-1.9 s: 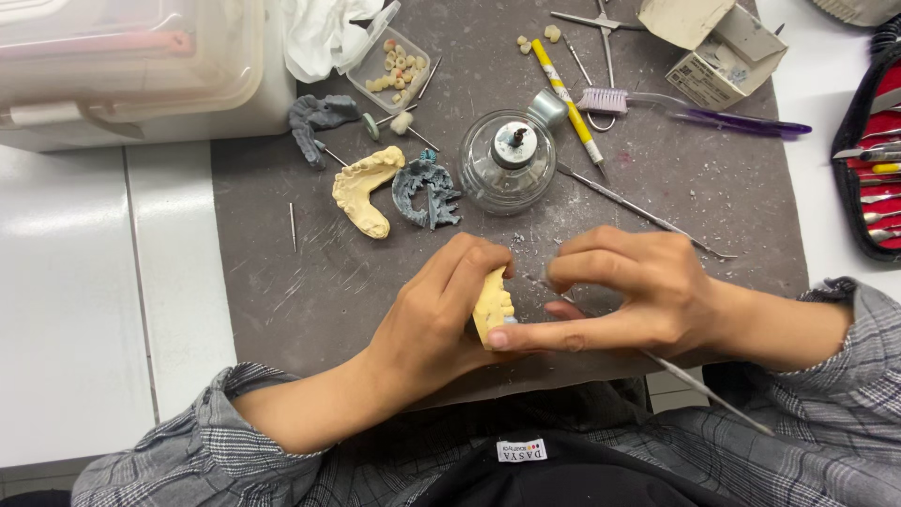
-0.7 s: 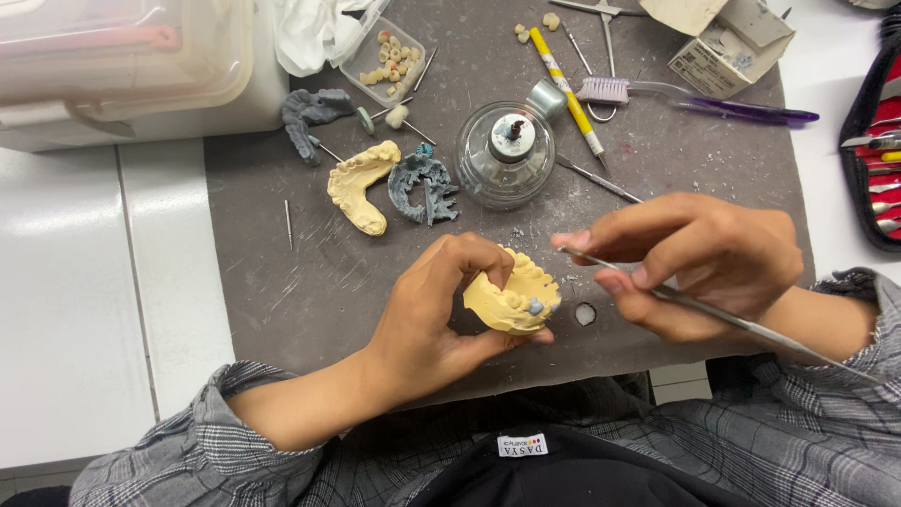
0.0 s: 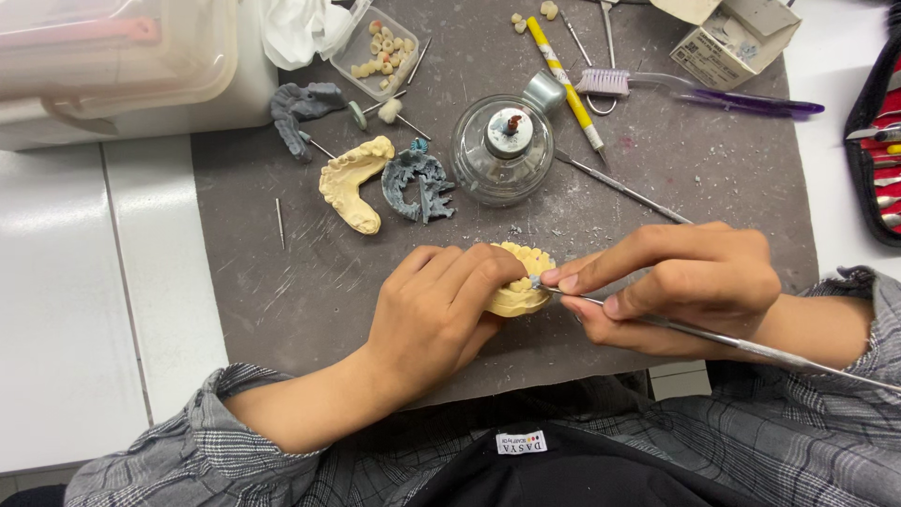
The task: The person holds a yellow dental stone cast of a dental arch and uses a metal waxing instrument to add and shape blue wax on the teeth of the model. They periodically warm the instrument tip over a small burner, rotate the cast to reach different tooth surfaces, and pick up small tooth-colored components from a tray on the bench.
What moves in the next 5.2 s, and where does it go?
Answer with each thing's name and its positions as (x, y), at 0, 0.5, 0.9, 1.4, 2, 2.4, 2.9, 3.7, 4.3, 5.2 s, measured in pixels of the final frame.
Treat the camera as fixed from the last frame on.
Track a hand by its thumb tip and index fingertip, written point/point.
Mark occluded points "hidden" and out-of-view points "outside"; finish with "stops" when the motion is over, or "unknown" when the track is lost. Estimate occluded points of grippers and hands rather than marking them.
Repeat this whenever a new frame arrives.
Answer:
yellow dental cast with blue wax teeth: (518, 280) (485, 236) (471, 231) (485, 236) (477, 240) (469, 243) (462, 238) (458, 228) (474, 226) (452, 231)
metal waxing tool with curved tips: (718, 338) (656, 275) (629, 257) (645, 271) (635, 274) (632, 287) (625, 284) (615, 264) (650, 254) (631, 263)
left hand: (503, 316)/(513, 272) (470, 274)/(475, 225) (453, 267)/(460, 220) (467, 271)/(475, 226) (460, 273)/(465, 229) (452, 277)/(456, 234) (444, 272)/(450, 227) (442, 261)/(446, 218) (458, 260)/(464, 216) (436, 265)/(439, 220)
right hand: (572, 304)/(613, 304) (525, 248)/(556, 247) (509, 242)/(538, 241) (524, 250)/(547, 245) (512, 255)/(537, 252) (505, 261)/(534, 259) (497, 249)/(529, 249) (492, 240)/(520, 240) (517, 233)/(547, 235) (491, 239)/(522, 242)

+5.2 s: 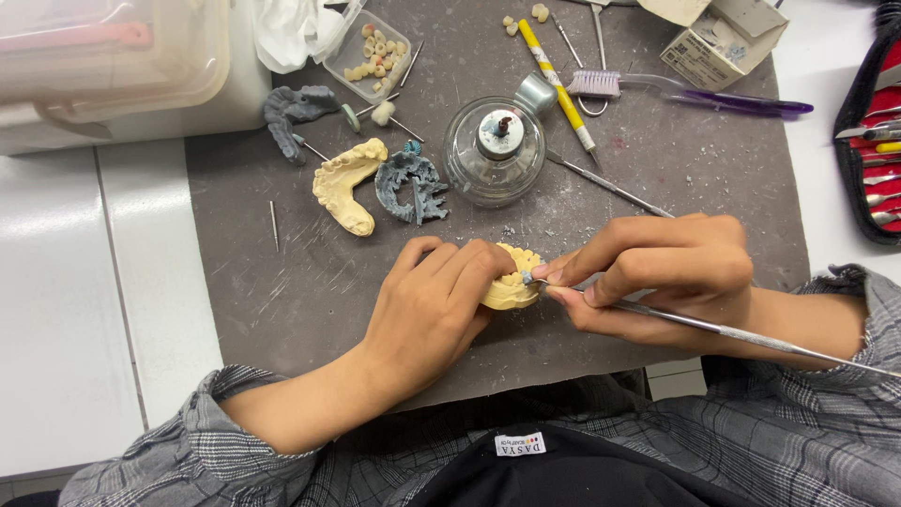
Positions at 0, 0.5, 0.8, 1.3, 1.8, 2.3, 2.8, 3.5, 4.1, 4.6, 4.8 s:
yellow dental cast with blue wax teeth: (511, 277) (515, 281) (483, 270) (449, 301) (412, 306) (397, 315) (363, 348) (404, 335) (405, 335) (428, 336) (427, 346)
metal waxing tool with curved tips: (715, 328) (760, 343) (658, 333) (595, 329) (548, 352) (580, 349) (502, 378) (463, 381) (493, 382) (534, 397) (569, 415)
left hand: (491, 309)/(502, 268) (514, 320)/(499, 265) (487, 305)/(472, 254) (476, 350)/(442, 283) (435, 340)/(403, 286) (347, 291)/(446, 256) (313, 264)/(448, 313) (387, 269)/(452, 299) (386, 268)/(456, 297) (412, 264)/(482, 295) (406, 271)/(485, 307)
right hand: (560, 293)/(594, 298) (580, 295)/(617, 297) (548, 277)/(531, 283) (519, 265)/(473, 288) (490, 317)/(504, 313) (528, 272)/(566, 262) (462, 323)/(487, 314) (426, 326)/(446, 321) (456, 327)/(438, 313) (459, 335)/(487, 334) (476, 362)/(518, 355)

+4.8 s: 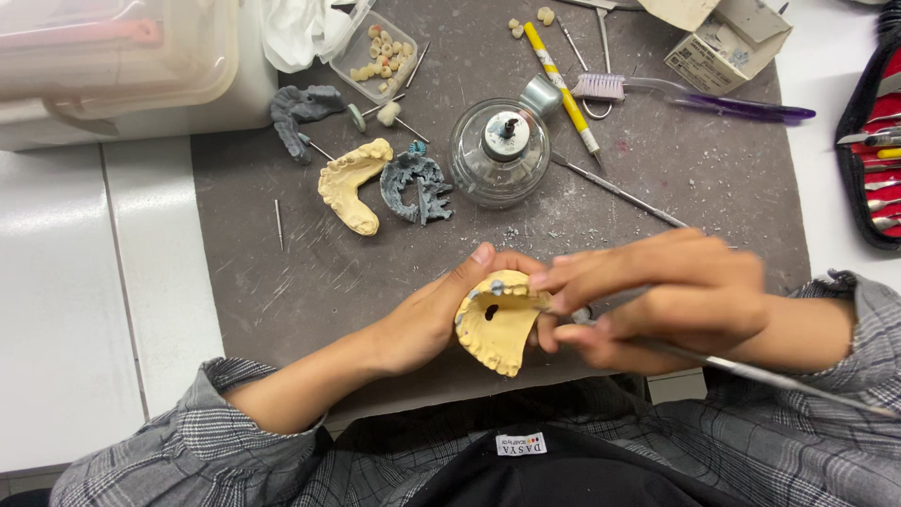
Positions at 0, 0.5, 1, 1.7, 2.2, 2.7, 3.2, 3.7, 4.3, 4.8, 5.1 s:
yellow dental cast with blue wax teeth: (498, 321) (452, 360) (431, 377) (485, 351) (489, 316) (478, 344) (468, 404) (456, 421) (523, 424) (518, 433) (517, 425)
metal waxing tool with curved tips: (718, 363) (674, 175) (670, 242) stops
metal wax knife with flat blade: (639, 203) (639, 203) (584, 264) (633, 248) (648, 226) (778, 200) (675, 277) outside outside outside outside
left hand: (484, 244)/(552, 285) (417, 275)/(508, 319) (450, 442)/(457, 334) (479, 393)/(475, 309) (477, 356)/(475, 280) (475, 386)/(459, 320) (435, 471)/(479, 328) (478, 441)/(479, 389) (547, 449)/(539, 394) (544, 457)/(540, 409) (540, 447)/(539, 404)
right hand: (569, 330)/(611, 324) (645, 228)/(691, 205) (591, 278)/(604, 251) (574, 304)/(596, 273) (593, 281)/(690, 141) (822, 324)/(805, 322) (612, 279)/(625, 260) (571, 461)/(589, 444) (617, 497)/(642, 487) (603, 489)/(638, 489) (608, 464)/(580, 449)

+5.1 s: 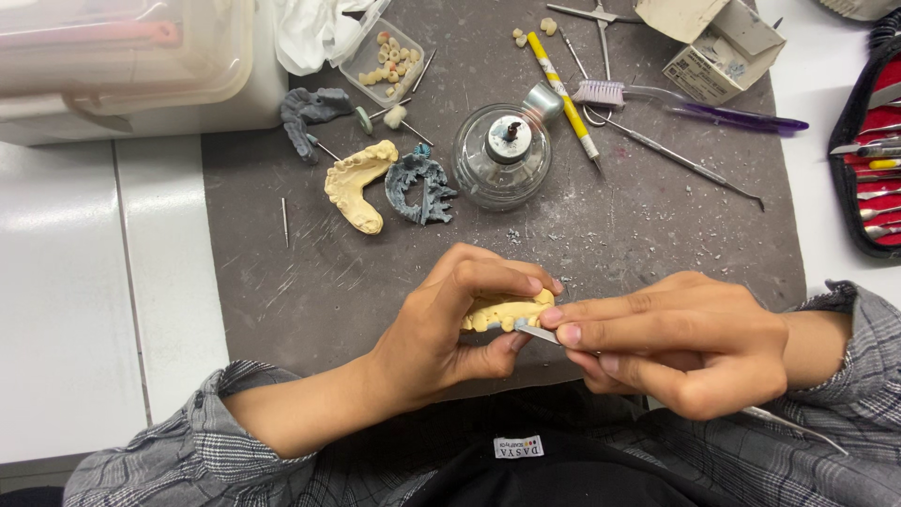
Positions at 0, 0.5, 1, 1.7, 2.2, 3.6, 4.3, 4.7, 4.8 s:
yellow dental cast with blue wax teeth: (507, 313) (512, 314) (513, 311) (500, 321) (499, 315) (486, 278) (488, 290) stops
metal wax knife with flat blade: (679, 382) (691, 376) (690, 372) (667, 387) (658, 382) (641, 286) (648, 328) (659, 319) (655, 333)
left hand: (530, 338)/(529, 285) (534, 340)/(533, 289) (536, 340)/(533, 287) (524, 345)/(522, 293) (524, 343)/(521, 291) (509, 300)/(493, 258) (521, 313)/(490, 265) (527, 316)/(495, 266) (526, 318)/(494, 268)
right hand: (597, 349)/(569, 323) (589, 359)/(611, 348) (595, 357)/(606, 341) (603, 361)/(570, 335) (576, 347)/(598, 347) (544, 290)/(563, 282) (548, 316)/(564, 302) (556, 319)/(573, 303) (552, 318)/(572, 306)

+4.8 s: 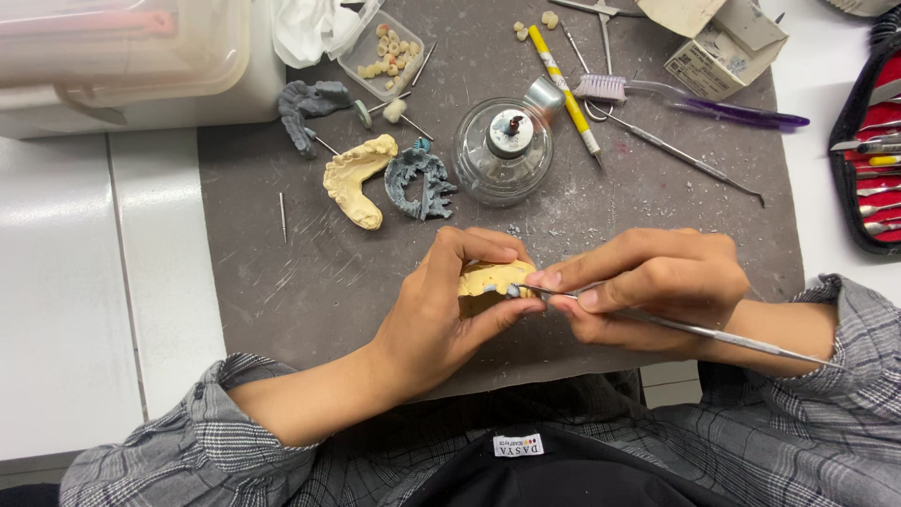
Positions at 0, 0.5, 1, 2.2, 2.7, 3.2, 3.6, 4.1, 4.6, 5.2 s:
yellow dental cast with blue wax teeth: (496, 280) (488, 293) (449, 261) (501, 275) (514, 277) (514, 268) (541, 256) (532, 273) (534, 277) (533, 283)
metal wax knife with flat blade: (684, 325) (668, 303) (638, 297) (679, 348) (690, 340) (687, 328) (717, 286) (699, 309) (710, 306) (717, 308)
left hand: (534, 310)/(498, 254) (523, 322)/(490, 249) (487, 323)/(448, 213) (507, 325)/(529, 230) (523, 327)/(540, 237) (528, 305)/(538, 233) (549, 287)/(560, 226) (538, 303)/(553, 246) (541, 306)/(557, 250) (541, 313)/(556, 257)
right hand: (563, 310)/(587, 295) (580, 257)/(554, 251) (582, 268)/(529, 240) (583, 326)/(596, 305) (580, 314)/(613, 302) (572, 293)/(608, 293) (608, 274)/(640, 267) (592, 292)/(621, 289) (600, 296)/(629, 296) (600, 301)/(631, 301)

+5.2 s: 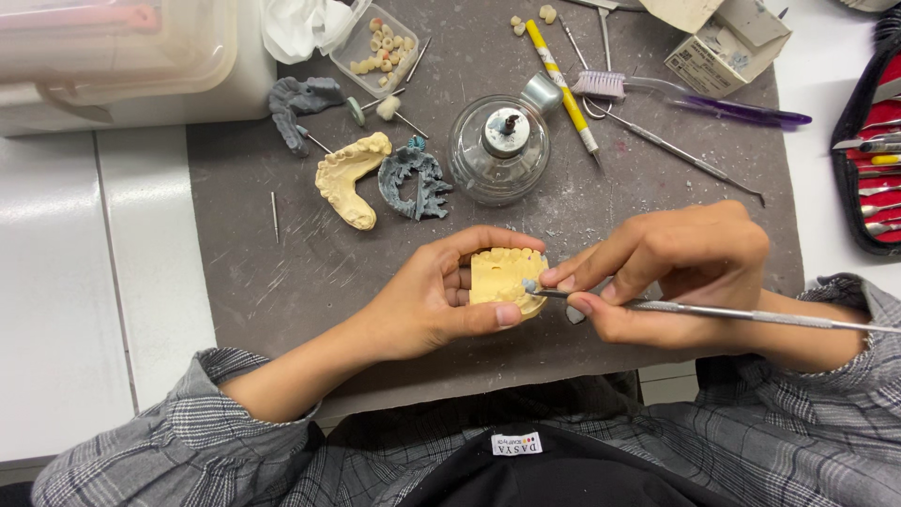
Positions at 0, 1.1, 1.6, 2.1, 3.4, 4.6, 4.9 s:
yellow dental cast with blue wax teeth: (507, 282) (530, 288) (532, 292) (547, 295) (550, 248) (540, 275) (546, 275)
metal wax knife with flat blade: (715, 311) (757, 329) (760, 333) (780, 332) (702, 354) (679, 377) (697, 386)
left hand: (513, 316)/(534, 252) (539, 326)/(557, 256) (541, 333)/(560, 260) (555, 339)/(574, 261) (575, 302)/(534, 215) (565, 326)/(529, 239) (573, 327)/(533, 239)
right hand: (579, 302)/(615, 302) (606, 312)/(645, 316) (615, 320)/(650, 321) (639, 318)/(678, 326) (613, 303)/(672, 318) (603, 324)/(653, 340) (605, 331)/(641, 335)

